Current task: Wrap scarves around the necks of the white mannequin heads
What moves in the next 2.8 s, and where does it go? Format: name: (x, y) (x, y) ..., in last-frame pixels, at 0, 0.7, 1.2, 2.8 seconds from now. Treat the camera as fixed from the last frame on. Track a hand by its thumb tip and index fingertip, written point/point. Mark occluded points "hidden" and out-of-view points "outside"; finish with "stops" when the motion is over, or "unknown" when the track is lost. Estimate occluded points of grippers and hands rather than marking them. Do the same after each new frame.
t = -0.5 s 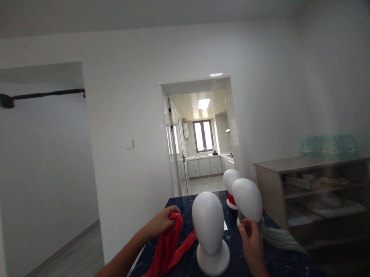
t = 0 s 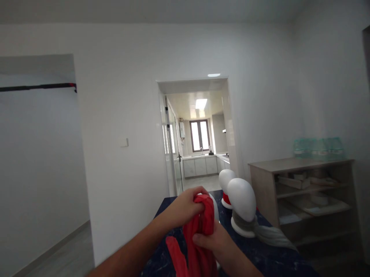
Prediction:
red scarf: (199, 227) (225, 217) (221, 220) (225, 239)
left hand: (201, 209)/(210, 203) (209, 181)/(214, 181) (216, 184)/(219, 184) (179, 198)/(183, 195)
right hand: (193, 242)/(190, 220) (227, 201)/(221, 193) (227, 197)/(224, 193) (218, 221)/(214, 210)

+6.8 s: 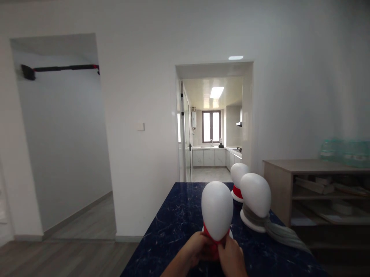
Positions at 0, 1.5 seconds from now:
left hand: (215, 245)/(216, 240) (210, 235)/(218, 256)
right hand: (221, 242)/(218, 239) (222, 256)/(220, 258)

